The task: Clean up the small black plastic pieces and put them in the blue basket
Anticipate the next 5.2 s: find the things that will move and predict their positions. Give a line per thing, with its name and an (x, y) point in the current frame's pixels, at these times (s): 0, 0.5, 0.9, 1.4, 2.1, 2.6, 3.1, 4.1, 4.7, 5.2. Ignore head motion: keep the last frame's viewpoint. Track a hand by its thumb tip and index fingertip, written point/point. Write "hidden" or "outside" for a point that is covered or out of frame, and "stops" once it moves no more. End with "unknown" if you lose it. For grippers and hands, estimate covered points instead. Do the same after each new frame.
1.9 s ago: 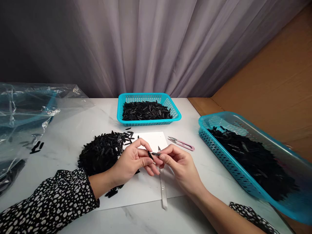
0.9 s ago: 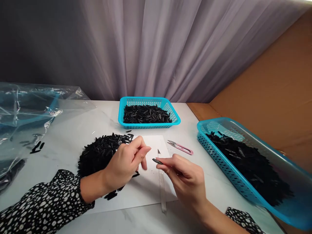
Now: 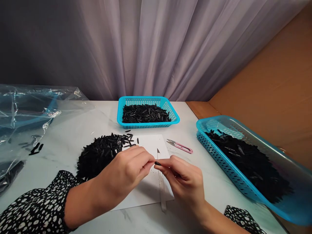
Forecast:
handful of black plastic pieces: hidden hidden hidden hidden hidden hidden hidden (124, 162) (139, 148) (136, 149)
left hand: (153, 162)/(154, 169) (151, 166)/(151, 174) (147, 165)/(150, 176) (140, 154)/(142, 160) (145, 145)/(144, 157) (131, 188)/(133, 173) (111, 179)/(114, 157) (125, 138)/(135, 157) (145, 135)/(149, 141) (144, 136)/(148, 143)
right hand: (157, 162)/(154, 165) (161, 166)/(153, 165) (160, 168)/(154, 167) (162, 169)/(155, 167) (159, 162)/(156, 161) (160, 142)/(160, 146) (140, 116)/(136, 115) (125, 158)/(124, 168) (143, 146)/(139, 145) (148, 139)/(147, 142)

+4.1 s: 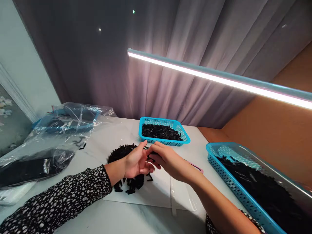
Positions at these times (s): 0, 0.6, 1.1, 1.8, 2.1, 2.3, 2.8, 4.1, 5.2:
handful of black plastic pieces: (149, 158) (159, 152) (157, 152) (158, 150) (157, 149) (158, 150) (157, 143) stops
small black plastic piece: hidden hidden (164, 146) (169, 143) (169, 142) (168, 143) (173, 138) (170, 140) hidden
left hand: (150, 142)/(156, 157) (164, 143)/(167, 148) (163, 144)/(166, 149) (169, 139)/(166, 147) (169, 138)/(165, 147) (169, 137)/(166, 148) (164, 143)/(164, 142) (162, 139)/(166, 139) (166, 136)/(168, 142)
right hand: (151, 154)/(149, 161) (162, 151)/(160, 149) (167, 145)/(166, 147) (170, 145)/(169, 144) (170, 144)/(170, 139) (171, 143)/(169, 142) (174, 137)/(172, 140) (171, 139)/(170, 138) (171, 135)/(172, 145)

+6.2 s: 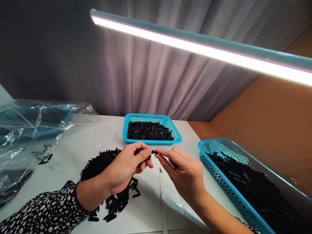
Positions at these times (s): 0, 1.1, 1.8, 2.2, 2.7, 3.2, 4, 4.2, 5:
small black plastic piece: hidden (149, 157) (154, 150) (155, 151) (155, 150) (155, 155) (201, 139) hidden hidden
left hand: (155, 147)/(151, 157) (156, 145)/(150, 150) (146, 142)/(146, 151) (150, 148)/(149, 147) (151, 150)/(151, 149) (156, 152)/(150, 160) (153, 151)/(155, 153) (156, 151)/(153, 154) (154, 151)/(153, 152)
right hand: (160, 153)/(155, 152) (150, 156)/(147, 159) (157, 149)/(154, 154) (158, 150)/(154, 149) (158, 150)/(154, 150) (156, 156)/(152, 155) (206, 143)/(201, 142) (229, 147)/(225, 146) (158, 154)/(155, 153)

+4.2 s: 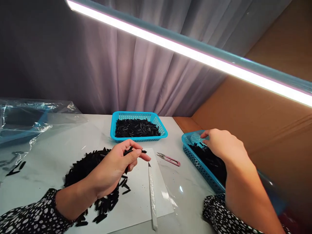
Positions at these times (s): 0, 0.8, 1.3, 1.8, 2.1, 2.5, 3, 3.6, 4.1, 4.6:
small black plastic piece: (144, 151) (144, 150) (145, 149) (151, 144) hidden hidden hidden hidden hidden hidden
small black plastic piece: hidden hidden hidden (139, 150) (140, 153) (139, 154) (146, 148) (146, 148) hidden hidden
small black plastic piece: hidden hidden hidden hidden hidden hidden hidden (138, 146) (143, 151) (144, 153)
left hand: (143, 149)/(141, 152) (142, 149)/(141, 150) (131, 135)/(135, 144) (141, 147)/(139, 147) (144, 147)/(138, 150) (141, 146)/(139, 151) (141, 150)/(139, 145) (137, 151)/(137, 147) (143, 149)/(139, 150) (143, 150)/(138, 150)
right hand: (206, 140)/(203, 139) (146, 152)/(143, 151) (147, 150)/(146, 156) (154, 142)/(154, 150) (144, 148)/(142, 153) (144, 153)/(139, 155) (149, 147)/(146, 151) (148, 149)/(146, 147) (151, 141)/(155, 156) (146, 149)/(143, 153)

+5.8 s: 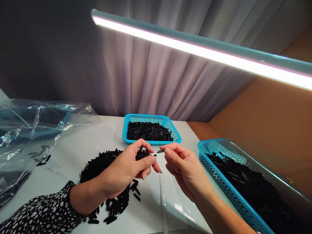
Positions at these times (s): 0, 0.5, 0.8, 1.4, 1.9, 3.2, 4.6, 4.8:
handful of black plastic pieces: (142, 154) (143, 156) (140, 151) (140, 151) (140, 155) (141, 158) (142, 160) (143, 161)
small black plastic piece: hidden (157, 159) (157, 155) (158, 152) (157, 155) (158, 159) (160, 161) (162, 162)
left hand: (158, 155)/(151, 155) (161, 157)/(151, 157) (156, 149)/(151, 151) (153, 152)/(155, 148) (157, 152)/(153, 160) (157, 159)/(151, 163) (168, 164)/(157, 170) (168, 165)/(158, 169)
right hand: (166, 147)/(164, 152) (159, 152)/(159, 165) (161, 151)/(159, 161) (161, 151)/(157, 149) (160, 153)/(154, 152) (166, 156)/(162, 160) (163, 154)/(159, 161) (164, 152)/(164, 163)

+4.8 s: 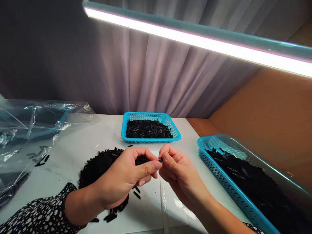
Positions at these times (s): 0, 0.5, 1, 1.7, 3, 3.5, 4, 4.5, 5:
handful of black plastic pieces: (141, 160) (141, 157) (137, 153) (138, 162) (137, 159) (137, 158) (137, 154) (138, 158) (140, 160)
small black plastic piece: hidden hidden (151, 158) (155, 153) (152, 153) (154, 150) (153, 151) (154, 155) (156, 156)
left hand: (167, 164)/(157, 168) (162, 160)/(156, 166) (155, 151)/(157, 147) (148, 152)/(150, 154) (150, 142)/(146, 152) (152, 146)/(153, 154) (154, 149)/(150, 158) (153, 154)/(150, 164) (155, 156)/(151, 166)
right hand: (163, 150)/(163, 161) (161, 152)/(166, 164) (164, 142)/(160, 150) (158, 149)/(155, 157) (155, 152)/(152, 153) (159, 149)/(156, 150) (160, 155)/(155, 154) (160, 156)/(155, 157) (165, 156)/(158, 162)

